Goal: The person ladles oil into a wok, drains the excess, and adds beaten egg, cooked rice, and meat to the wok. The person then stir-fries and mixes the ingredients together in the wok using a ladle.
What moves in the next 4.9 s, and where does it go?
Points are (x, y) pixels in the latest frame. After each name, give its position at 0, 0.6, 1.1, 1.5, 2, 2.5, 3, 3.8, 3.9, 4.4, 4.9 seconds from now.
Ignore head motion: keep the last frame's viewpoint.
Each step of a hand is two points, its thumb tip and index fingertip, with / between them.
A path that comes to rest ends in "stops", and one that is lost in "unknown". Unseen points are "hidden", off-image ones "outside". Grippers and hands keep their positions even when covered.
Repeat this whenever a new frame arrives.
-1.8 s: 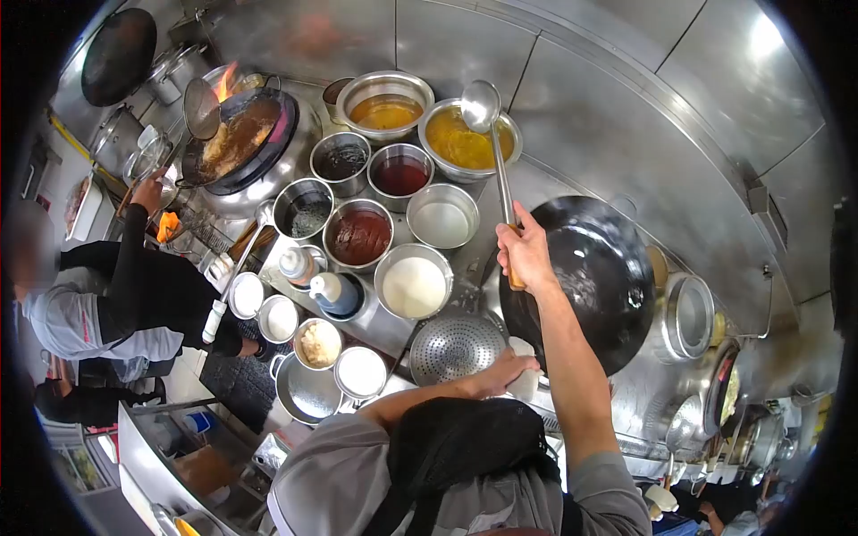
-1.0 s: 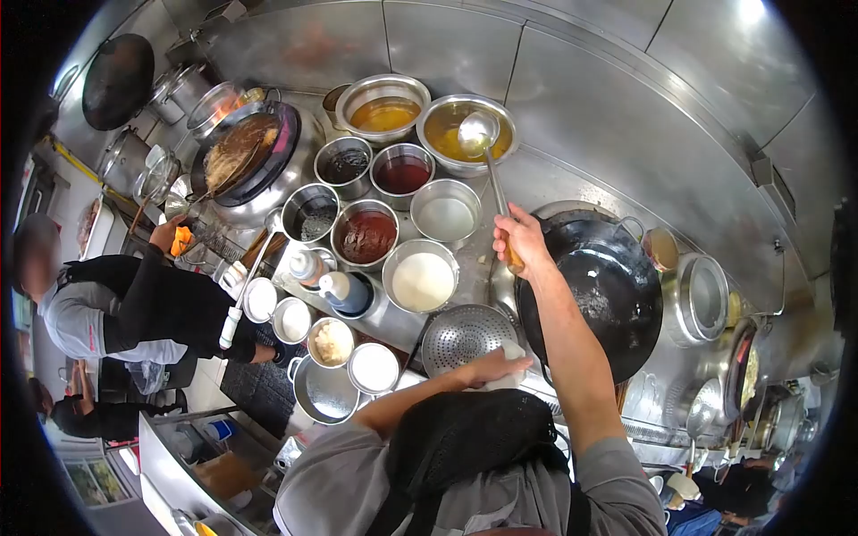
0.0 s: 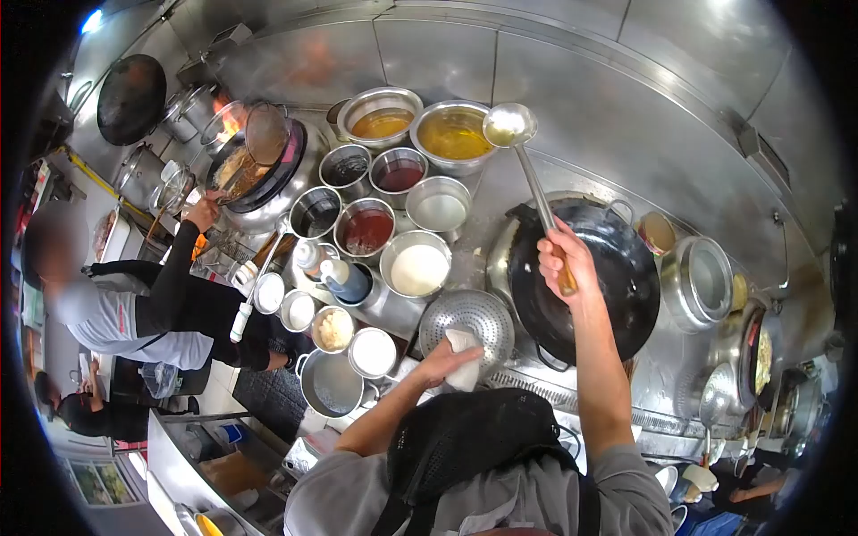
long steel ladle with wooden handle: (534, 185) (650, 351) (691, 355) (657, 355) (599, 241) (474, 176) (476, 163) (513, 176) (536, 194) (641, 338) (657, 325)
white cloth: (464, 359) (526, 366) (556, 374) (552, 380) (475, 407) (484, 392) (483, 391) (482, 391) (481, 389) (485, 395) (477, 398)
left hand: (479, 348)/(476, 338) (532, 338)/(536, 351) (570, 357)/(563, 356) (569, 363)/(563, 363) (484, 409)/(476, 381) (478, 409)/(480, 379) (468, 402)/(473, 379) (474, 408)/(470, 382) (475, 410)/(469, 382) (487, 401)/(470, 387) (463, 414)/(433, 405)
right hand: (555, 231)/(549, 213) (647, 403)/(652, 375) (675, 440)/(692, 413) (654, 438)/(667, 411) (595, 321)/(606, 291) (477, 212)/(492, 193) (477, 196)/(493, 183) (512, 220)/(525, 202) (538, 243)/(549, 221) (634, 388)/(643, 362) (657, 377)/(661, 350)

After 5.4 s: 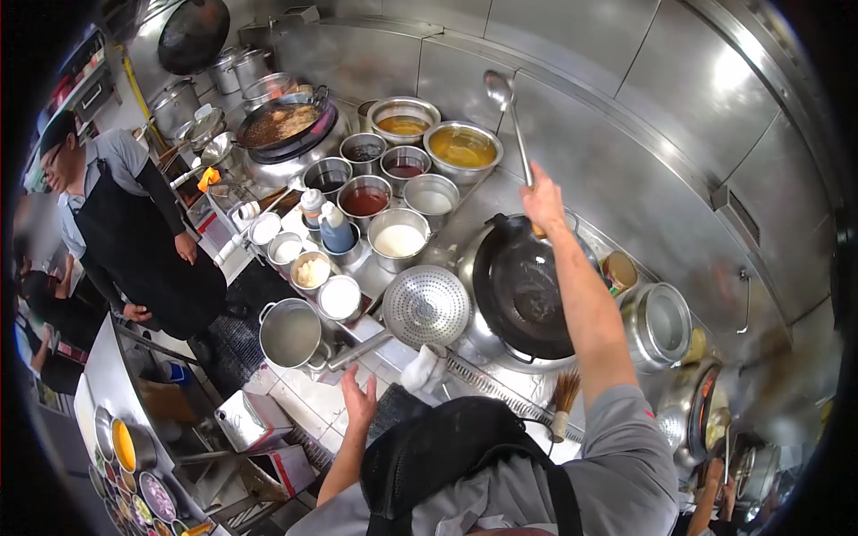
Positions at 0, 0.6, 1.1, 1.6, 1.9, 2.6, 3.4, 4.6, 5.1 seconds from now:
long steel ladle with wooden handle: (520, 143) (581, 297) (582, 348) (563, 364) (592, 366) (395, 410) (138, 493) (122, 486) (124, 493)
small steel meat bowl: hidden hidden hidden hidden hidden outside outside outside (166, 510)
left hand: (372, 379)/(356, 368) (495, 357)/(501, 344) (519, 378)/(529, 356) (522, 382)/(533, 358) (521, 382)/(533, 358) (367, 502)/(359, 498) outside outside (187, 505)/(190, 512)
right hand: (529, 184)/(538, 160) (573, 370)/(590, 344) (570, 417)/(586, 394) (562, 436)/(575, 411) (584, 439)/(597, 417) (490, 441)/(463, 421) (162, 508)/(151, 487) (124, 480)/(126, 481) (132, 487)/(130, 489)

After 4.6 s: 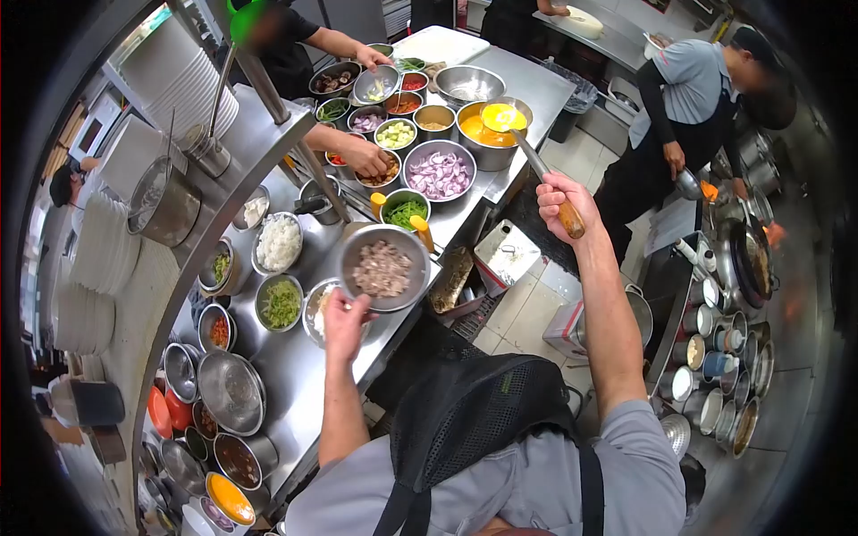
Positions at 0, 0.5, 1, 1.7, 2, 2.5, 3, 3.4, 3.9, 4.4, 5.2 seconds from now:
long steel ladle with wooden handle: (534, 161) (584, 201) (675, 417) outside outside outside outside outside outside outside outside
small steel meat bowl: (383, 268) (498, 225) (646, 308) (686, 507) (694, 515) (705, 527) (686, 527) (699, 461) (385, 386) (280, 359) (280, 359)
steel bowl of rice with brown topping: (323, 312) (323, 312) (323, 312) (323, 312) (323, 312) (323, 312) (323, 312) (323, 312) (323, 312) (336, 312) (565, 418)
left hand: (364, 295)/(356, 300) (484, 242)/(473, 243) (622, 306)/(612, 301) (675, 490)/(673, 486) (684, 499)/(685, 495) (697, 512)/(698, 511) (681, 513)/(685, 512) (686, 450)/(681, 445) (383, 409)/(379, 405) (332, 346)/(337, 346) (552, 441)/(557, 419)
right hand: (550, 172)/(552, 177) (616, 237)/(609, 229) (660, 476)/(665, 447) outside outside outside outside outside outside outside outside

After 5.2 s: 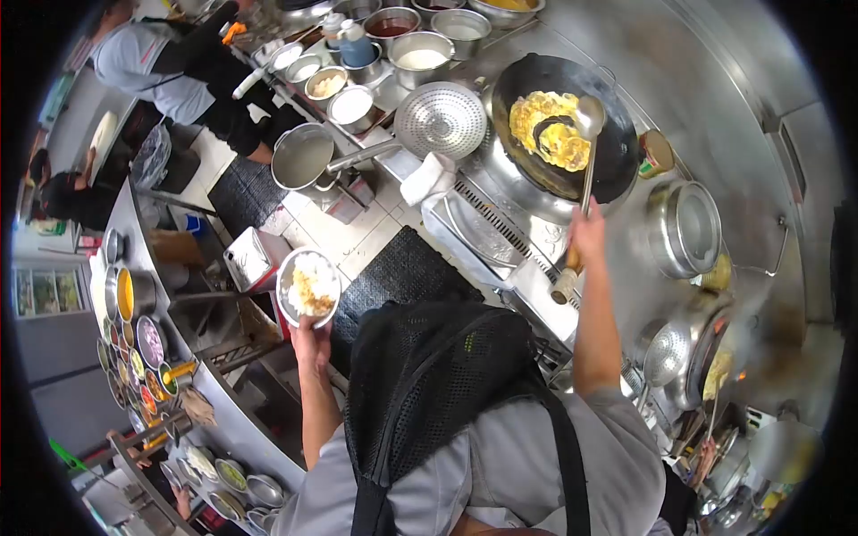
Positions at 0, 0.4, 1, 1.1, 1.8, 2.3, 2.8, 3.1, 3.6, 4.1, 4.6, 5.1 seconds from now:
long steel ladle with wooden handle: (590, 174) (589, 176) (591, 185) (584, 178) (608, 207) (576, 190) (589, 194) (564, 200) (520, 188) (474, 215) (495, 198) (577, 191)
steel bowl of rice with brown topping: (308, 288) (419, 157) (533, 79) (553, 74) (599, 83) (481, 67) (219, 329) (216, 419) (198, 435) stops
steel bowl of plain white rice: (201, 464) (201, 464) (201, 464) (201, 464) (201, 464) (201, 464) (201, 464) (201, 464) (201, 464) (201, 463) (200, 470) (186, 343)
left hand: (314, 317)/(302, 301) (398, 186)/(388, 153) (508, 81)/(507, 52) (533, 78)/(529, 50) (572, 89)/(604, 77) (454, 74)/(449, 41) (227, 342)/(218, 339) (221, 424)/(227, 424) (203, 459)/(208, 457) (205, 462)/(212, 464) (203, 473)/(206, 474) (193, 372)/(195, 371)
right hand: (575, 209)/(586, 200) (579, 219)/(590, 207) (579, 233)/(595, 220) (581, 223)/(587, 217) (603, 286)/(613, 254) (573, 259)/(586, 233) (591, 239)/(597, 213) (569, 246)/(579, 234) (524, 232)/(533, 229) (434, 253)/(440, 253) (487, 232)/(485, 234) (572, 232)/(591, 211)

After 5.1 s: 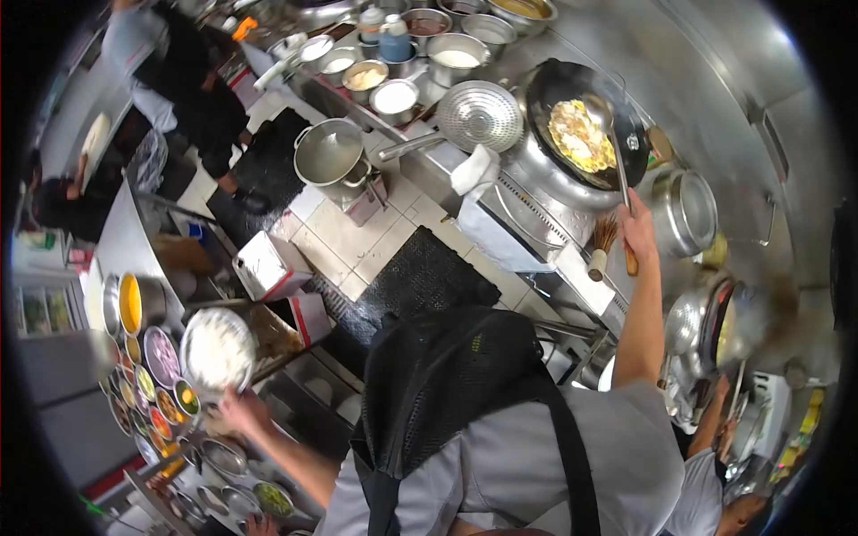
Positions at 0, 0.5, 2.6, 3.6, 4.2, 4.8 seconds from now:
long steel ladle with wooden handle: (621, 174) (647, 184) (610, 154) (621, 164) (610, 166) (628, 167)
white cloth: (475, 170) (475, 170) (475, 170) (483, 171) (537, 165) (560, 171)
steel bowl of plain white rice: (217, 351) (557, 78) (264, 477) hidden hidden hidden
left hand: (228, 385)/(229, 383) (531, 89)/(527, 85) (278, 469)/(280, 459) (479, 175)/(468, 155) (529, 141)/(536, 150) (569, 157)/(560, 162)
right hand: (621, 208)/(630, 191) (653, 238)/(658, 215) (618, 186)/(619, 168) (638, 211)/(638, 200) (624, 213)/(628, 200) (632, 213)/(638, 198)

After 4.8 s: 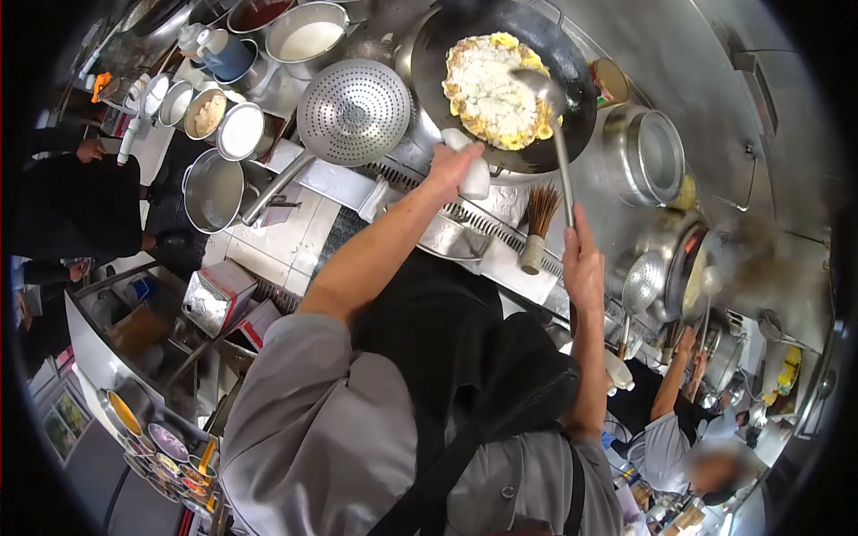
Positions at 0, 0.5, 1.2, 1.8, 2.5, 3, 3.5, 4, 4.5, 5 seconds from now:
long steel ladle with wooden handle: (563, 161) (554, 167) (563, 148) (538, 152) (531, 182) (546, 169) (538, 153) (523, 161) (534, 152) (556, 148)
white cloth: (468, 165) (450, 161) (469, 162) stops
left hand: (477, 146)/(467, 148) (431, 138)/(459, 142) (479, 153)/(477, 149) stops
right hand: (566, 231)/(576, 206) (560, 232)/(569, 208) (553, 211)/(563, 185) (553, 206)/(559, 180) (551, 243)/(554, 222) (554, 241)/(559, 219) (543, 222)/(551, 196) (541, 215)/(547, 192) (550, 201)/(555, 178) (565, 219)/(574, 194)

